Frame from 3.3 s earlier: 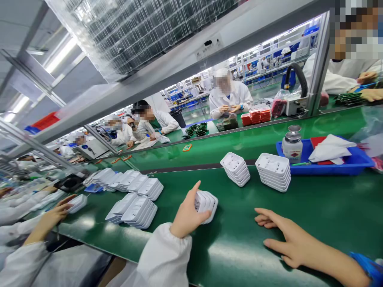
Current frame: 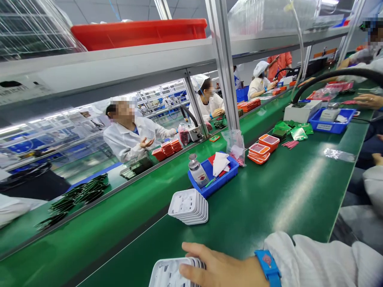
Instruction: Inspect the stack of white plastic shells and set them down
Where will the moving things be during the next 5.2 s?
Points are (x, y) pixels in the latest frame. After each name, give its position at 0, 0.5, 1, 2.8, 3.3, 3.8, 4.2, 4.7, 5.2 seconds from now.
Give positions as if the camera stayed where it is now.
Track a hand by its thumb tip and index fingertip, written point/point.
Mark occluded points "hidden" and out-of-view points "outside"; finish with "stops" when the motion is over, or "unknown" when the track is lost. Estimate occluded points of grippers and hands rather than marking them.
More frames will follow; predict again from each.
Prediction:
stack of white plastic shells: (177, 276) (181, 276) (184, 270) (187, 285) (186, 280) outside outside outside outside
right hand: outside/(176, 270) outside/(180, 254) outside/(187, 231) outside/(187, 236) outside/(184, 248) outside/(186, 247) outside/(187, 247) outside/(189, 244) outside/(188, 247)

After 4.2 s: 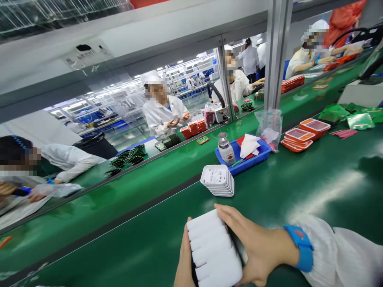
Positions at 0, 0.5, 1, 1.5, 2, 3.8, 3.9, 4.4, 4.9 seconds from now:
stack of white plastic shells: (214, 250) (214, 246) (215, 248) (213, 247) (214, 248) (230, 230) (226, 235) (216, 235) (220, 234)
left hand: (221, 271)/(187, 223) (224, 279)/(189, 224) (224, 286)/(190, 225) (227, 285)/(187, 226) outside/(187, 223) (194, 235)/(224, 216) (195, 235)/(224, 216) (196, 238)/(210, 228) (200, 233)/(211, 225)
right hand: outside/(218, 210) outside/(217, 208) outside/(215, 211) (243, 284)/(215, 210) (242, 285)/(217, 207) unknown

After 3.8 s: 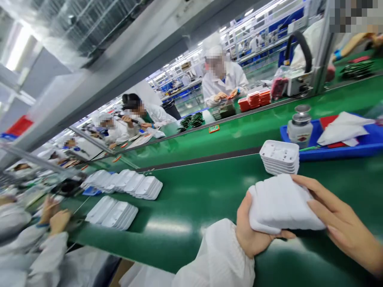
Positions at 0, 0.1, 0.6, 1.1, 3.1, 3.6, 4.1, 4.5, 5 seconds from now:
stack of white plastic shells: (285, 204) (281, 205) (271, 200) (272, 201) hidden (278, 210) (293, 188) (275, 207) (295, 194)
left hand: (247, 191)/(278, 190) (248, 192)/(278, 190) (246, 194)/(262, 192) (248, 193)/(262, 192) unknown

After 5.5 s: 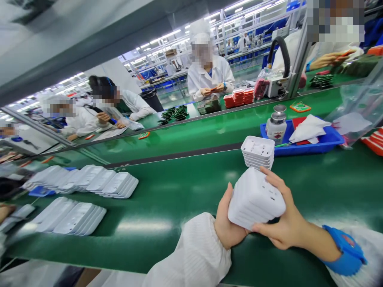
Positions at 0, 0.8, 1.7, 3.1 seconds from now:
stack of white plastic shells: (256, 199) (236, 199) (107, 220) hidden
left hand: (230, 183)/(256, 185) (246, 206)/(231, 164) (118, 210)/(98, 195) (242, 156)/(244, 146)
right hand: (255, 214)/(267, 175) (249, 230)/(242, 208) (250, 224)/(240, 209) (259, 172)/(275, 145)

